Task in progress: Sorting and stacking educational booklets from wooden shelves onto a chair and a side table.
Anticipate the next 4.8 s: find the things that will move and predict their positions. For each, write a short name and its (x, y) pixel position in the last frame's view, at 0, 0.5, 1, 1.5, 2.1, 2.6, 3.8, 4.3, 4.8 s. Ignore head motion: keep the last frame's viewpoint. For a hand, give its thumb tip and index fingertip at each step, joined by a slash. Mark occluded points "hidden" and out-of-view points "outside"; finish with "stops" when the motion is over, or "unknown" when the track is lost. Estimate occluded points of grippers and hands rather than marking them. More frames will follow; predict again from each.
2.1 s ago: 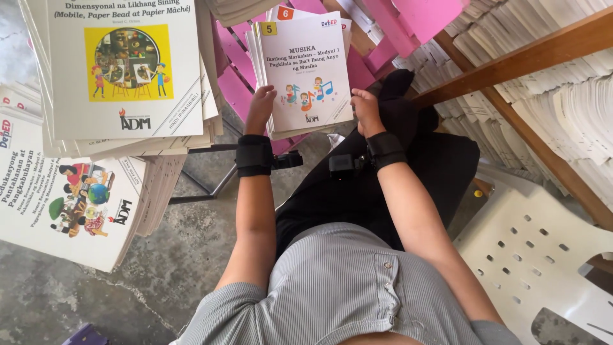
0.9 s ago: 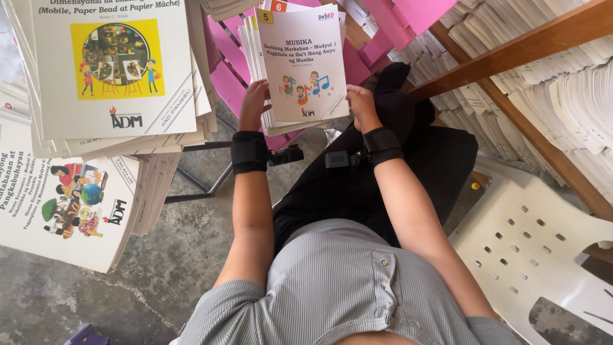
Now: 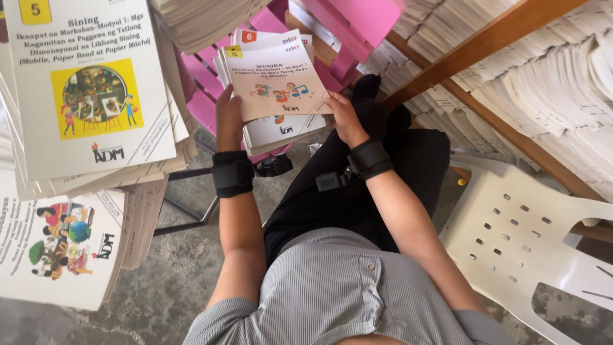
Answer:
white Musika grade 5 booklet: (278, 82) (353, 115) (443, 160) (585, 269) outside outside outside outside outside
left hand: (234, 98)/(226, 87) (276, 88)/(284, 90) (388, 106)/(393, 108) (533, 209)/(522, 202) outside outside outside outside (583, 140)/(592, 121)
right hand: (323, 97)/(322, 91) (386, 108)/(369, 112) (495, 171)/(474, 171) (546, 297)/(565, 286) (601, 343)/outside outside outside outside outside

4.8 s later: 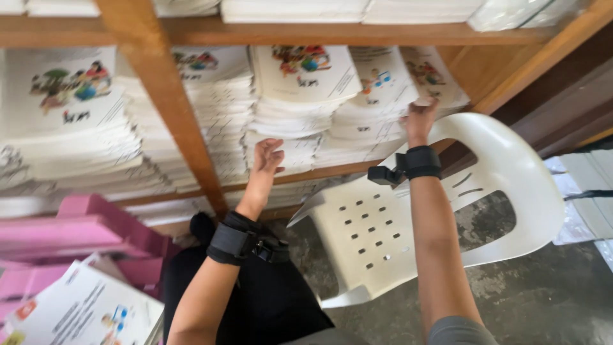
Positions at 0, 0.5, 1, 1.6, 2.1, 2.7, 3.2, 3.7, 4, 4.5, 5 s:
white Musika grade 5 booklet: (96, 312) (96, 312) (96, 312) (96, 312) (73, 308) (83, 294) (76, 296) (77, 295) (76, 295) (70, 287) (66, 290)
left hand: (280, 155)/(273, 141) (149, 241)/(183, 250) outside outside outside (66, 335)/(66, 337) (48, 339)/(55, 342) (77, 326)/outside (74, 328)/(60, 340) (63, 321)/(53, 328) (61, 322)/(57, 328)
right hand: (414, 104)/(427, 97) (298, 149)/(297, 141) (122, 248)/(109, 247) (136, 265)/(133, 259) (142, 269)/(136, 263) (141, 267)/(134, 260) (141, 264)/(134, 263) (137, 269)/(124, 264) (136, 270)/(122, 259) (133, 271)/(120, 259) (126, 274)/(113, 266)

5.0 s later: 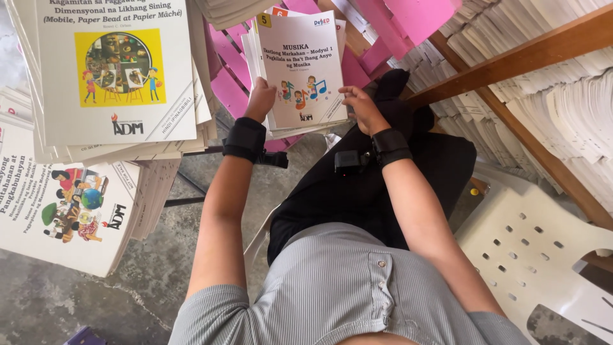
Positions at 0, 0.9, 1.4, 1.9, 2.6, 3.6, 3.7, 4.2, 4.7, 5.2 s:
white Musika grade 5 booklet: (301, 70) (347, 84) (433, 139) (518, 228) outside outside outside outside outside outside
left hand: (275, 86)/(269, 86) (295, 65)/(289, 59) (400, 106)/(398, 103) (511, 180)/(497, 178) outside outside outside outside outside outside
right hand: (341, 102)/(338, 86) (404, 90)/(383, 87) (509, 164)/(485, 153) (540, 285)/(543, 274) outside outside outside outside outside outside

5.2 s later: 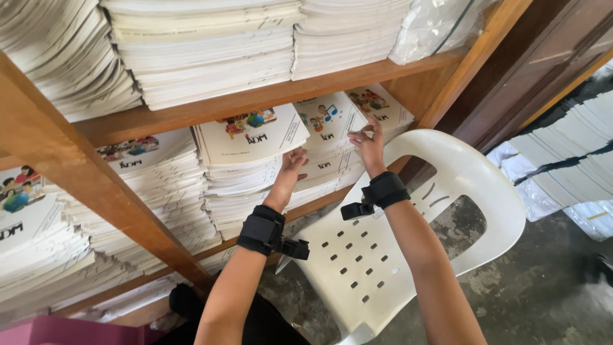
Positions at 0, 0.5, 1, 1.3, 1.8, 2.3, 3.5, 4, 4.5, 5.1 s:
left hand: (302, 157)/(299, 154) (213, 231)/(227, 231) outside outside outside outside outside outside outside outside
right hand: (361, 133)/(369, 118) (354, 133)/(366, 112) (192, 251)/(188, 249) outside outside outside outside outside/(97, 341) outside/(95, 341) outside

